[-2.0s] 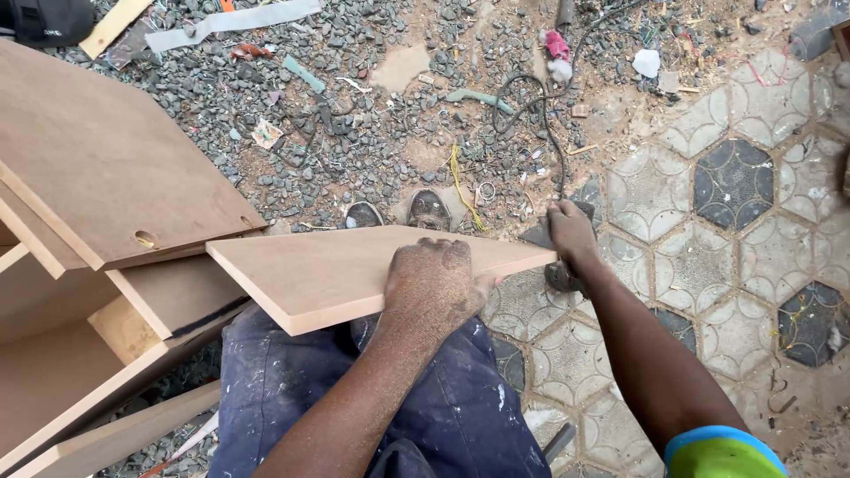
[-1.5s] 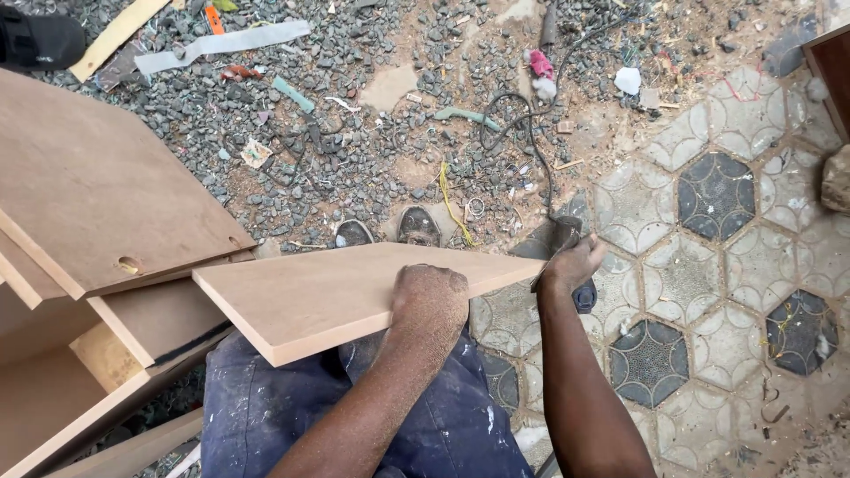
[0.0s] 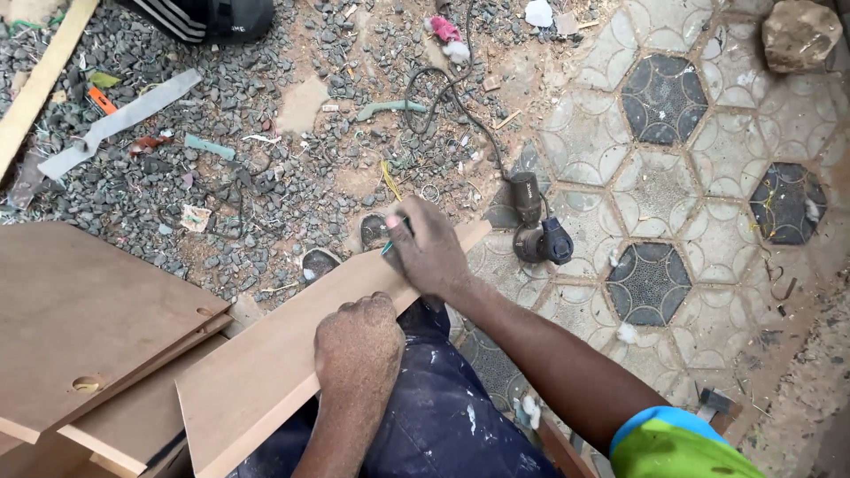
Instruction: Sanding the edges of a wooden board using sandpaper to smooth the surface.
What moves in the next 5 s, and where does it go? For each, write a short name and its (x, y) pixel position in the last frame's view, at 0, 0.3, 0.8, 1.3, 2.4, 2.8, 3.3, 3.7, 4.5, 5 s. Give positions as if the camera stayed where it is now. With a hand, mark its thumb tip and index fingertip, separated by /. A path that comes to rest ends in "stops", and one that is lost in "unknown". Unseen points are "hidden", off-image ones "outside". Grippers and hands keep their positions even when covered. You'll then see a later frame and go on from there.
small brown wooden board: (308, 339) (303, 339) (302, 331) (300, 336) (297, 340) (311, 326) (362, 281) (359, 287) (356, 287) (347, 286)
folded sandpaper with green backing: (398, 246) (436, 206) (392, 238) (393, 250) (401, 249) (494, 223) (454, 224) (405, 241) (391, 229) (377, 227)
left hand: (379, 324)/(375, 326) (377, 316)/(374, 323) (378, 309)/(382, 328) (371, 310)/(378, 325) (387, 314)/(357, 280) (405, 281)/(391, 307) (375, 296)/(356, 288) (357, 301)/(338, 306) (363, 309)/(344, 310) (355, 301)/(341, 295)
right hand: (392, 217)/(398, 224) (418, 177)/(433, 182) (369, 221)/(388, 220) (376, 233)/(390, 223) (391, 247)/(388, 240) (523, 188)/(509, 206) (472, 177)/(484, 189) (387, 197)/(386, 201) (373, 210)/(369, 199) (361, 220)/(365, 194)

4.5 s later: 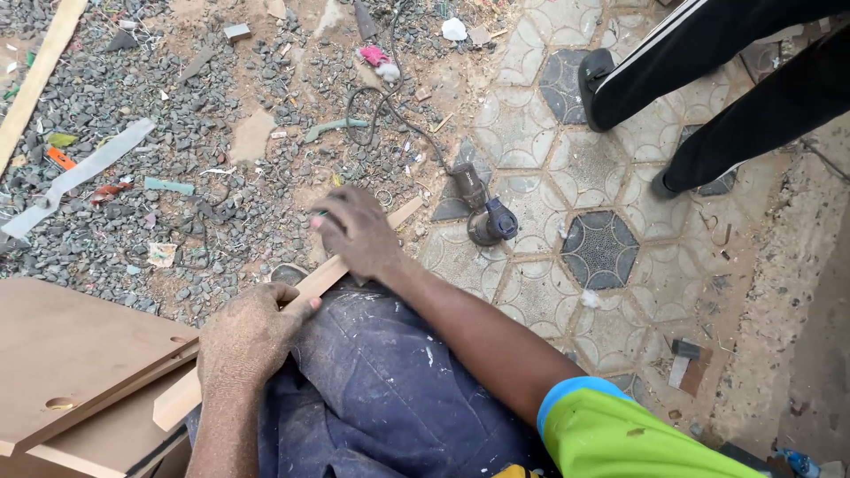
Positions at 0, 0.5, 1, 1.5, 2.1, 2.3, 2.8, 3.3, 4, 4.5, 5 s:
small brown wooden board: (305, 289) (300, 292) (309, 283) (307, 273) (297, 291) (289, 302) (298, 309) (271, 311) (295, 294) stops
folded sandpaper with green backing: (339, 236) (321, 234) (371, 234) (361, 246) (345, 251) (336, 261) (343, 292) (340, 302) (374, 226) (400, 247) (416, 225)
left hand: (313, 307)/(299, 314) (308, 304)/(297, 302) (315, 294)/(299, 303) (307, 290)/(305, 288) (317, 313)/(292, 304) (320, 308)/(270, 290) (286, 252)/(245, 271) (283, 255)/(244, 274) (315, 299)/(314, 294) (321, 290)/(306, 305) (332, 288)/(305, 305)
right hand: (316, 219)/(315, 213) (301, 227)/(307, 207) (405, 182)/(388, 202) (374, 183)/(404, 201) (322, 257)/(333, 259) (322, 270)/(320, 277) (268, 300)/(279, 283) (316, 294)/(314, 289) (354, 201)/(374, 183) (380, 202)/(415, 201) (411, 235)/(403, 218)

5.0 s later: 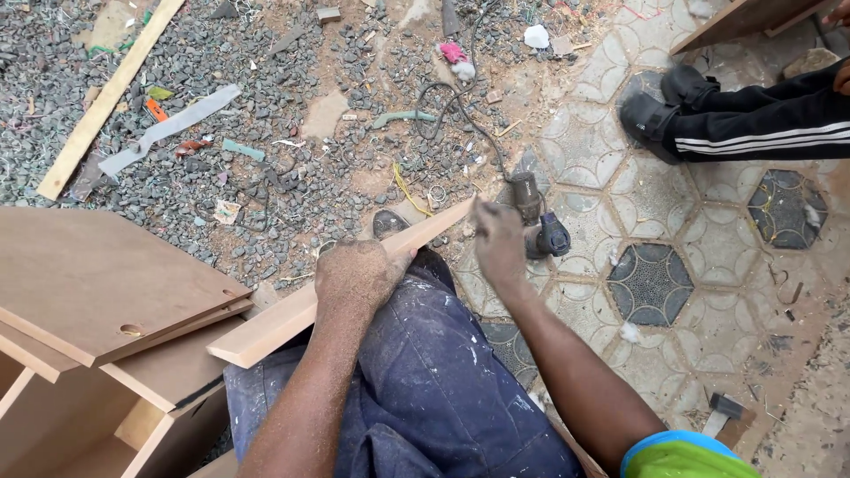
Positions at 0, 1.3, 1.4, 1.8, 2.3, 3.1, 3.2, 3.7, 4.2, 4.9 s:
folded sandpaper with green backing: (485, 219) (454, 224) (446, 218) (457, 214) (458, 209) (435, 232) (436, 235) (473, 201) (429, 225) (424, 216)
left hand: (402, 261)/(372, 271) (390, 272)/(375, 273) (391, 274)/(374, 274) (394, 271)/(373, 271) (394, 269)/(372, 270) (389, 268)/(371, 269) (392, 269)/(371, 269) (394, 263)/(372, 265) (394, 264)/(374, 264) (350, 169)/(347, 172)
right hand: (478, 228)/(473, 210) (439, 223)/(446, 226) (439, 208)/(442, 221) (444, 208)/(450, 211) (433, 201)/(467, 213) (445, 258)/(440, 221) (449, 260)/(437, 224) (472, 228)/(481, 189) (450, 257)/(427, 207) (452, 229)/(414, 209)

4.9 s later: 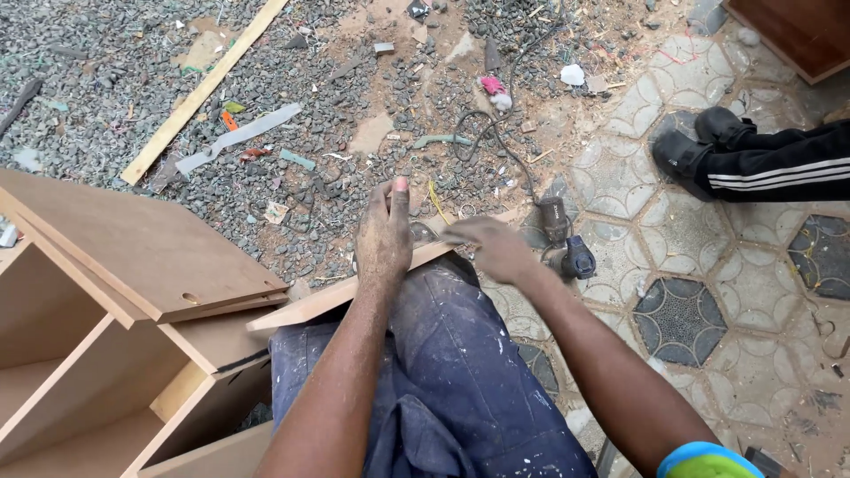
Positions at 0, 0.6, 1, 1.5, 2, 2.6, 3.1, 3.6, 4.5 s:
small brown wooden board: (405, 262) (377, 280) (364, 277) (357, 278) (366, 270) (360, 277) (367, 268) stops
folded sandpaper with green backing: (458, 236) (423, 237) (404, 244) (382, 246) (436, 230) (364, 268) (442, 213) (429, 237) (430, 254)
left hand: (400, 181)/(397, 189) (342, 244)/(354, 255) (310, 222)/(336, 228) (311, 235)/(319, 217) (333, 240)/(341, 227) (324, 236)/(340, 233) (344, 248)/(354, 254) (339, 258)/(359, 234) (354, 253)/(367, 258)
right hand: (483, 250)/(450, 230) (408, 255)/(409, 218) (396, 272)/(386, 231) (402, 270)/(363, 232) (455, 252)/(428, 217) (398, 306)/(354, 252) (448, 231)/(442, 198) (438, 242)/(435, 217) (427, 220)/(424, 188)

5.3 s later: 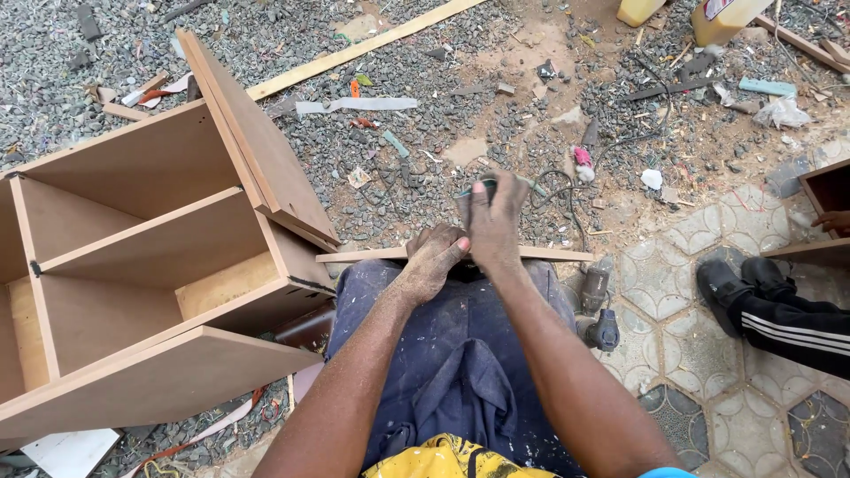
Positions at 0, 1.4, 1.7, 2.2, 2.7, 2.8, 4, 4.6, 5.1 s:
small brown wooden board: (452, 254) (480, 260) (480, 263) (476, 254) (467, 260) (465, 259) (494, 244) (520, 238) (557, 239)
folded sandpaper with green backing: (478, 202) (521, 254) (511, 268) (543, 246) (495, 249) (499, 249) (581, 200) (607, 206) (569, 227)
left hand: (472, 238)/(465, 255) (488, 241)/(469, 254) (488, 246)/(471, 235) (474, 265)/(446, 231) (459, 273)/(452, 237) (449, 272)/(446, 236) (446, 245)/(445, 217) (480, 248)/(478, 237) (501, 244)/(500, 245)
right hand: (479, 180)/(483, 177) (528, 221)/(553, 209) (520, 233)/(549, 228) (567, 226)/(579, 218) (486, 262)/(489, 234) (494, 258)/(492, 234) (581, 206)/(582, 193) (572, 230)/(555, 215) (535, 250)/(519, 225)

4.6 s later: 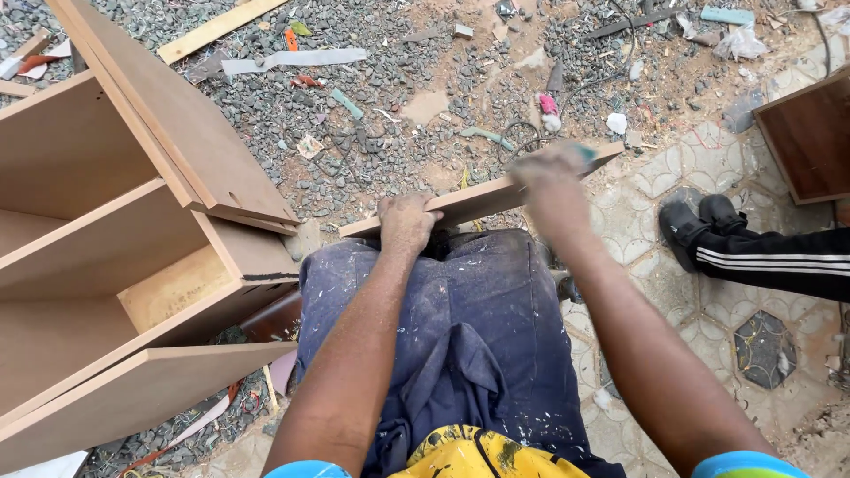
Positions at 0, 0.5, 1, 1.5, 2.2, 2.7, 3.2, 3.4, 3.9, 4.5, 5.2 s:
small brown wooden board: (478, 202) (512, 195) (473, 207) (338, 278) outside outside (25, 475) (21, 465) stops
folded sandpaper with green backing: (564, 159) (529, 184) (531, 186) (475, 144) (217, 320) (176, 395) (191, 359) (205, 334) (286, 240) (339, 213) (436, 177)
large wooden panel with hinge holes: (186, 113) (186, 113) (186, 113) (186, 113) (186, 113) (186, 113) (186, 113) (186, 113) (166, 106) (190, 102) (278, 114)
left hand: (439, 215)/(436, 203) (461, 209)/(461, 210) (436, 223)/(428, 217) (340, 245)/(325, 225) outside (119, 411)/(118, 403) (155, 393)/(150, 372) (208, 341)/(206, 339) (275, 203)/(248, 178) (259, 185)/(223, 183) (238, 151)/(235, 146)
right hand: (531, 188)/(512, 173) (495, 212)/(477, 187) (521, 201)/(511, 183) (458, 176)/(446, 136) (221, 349)/(181, 320) (172, 391)/(150, 381) (187, 360)/(173, 339) (200, 329)/(192, 305) (296, 229)/(291, 209) (344, 206)/(348, 186) (455, 170)/(461, 152)

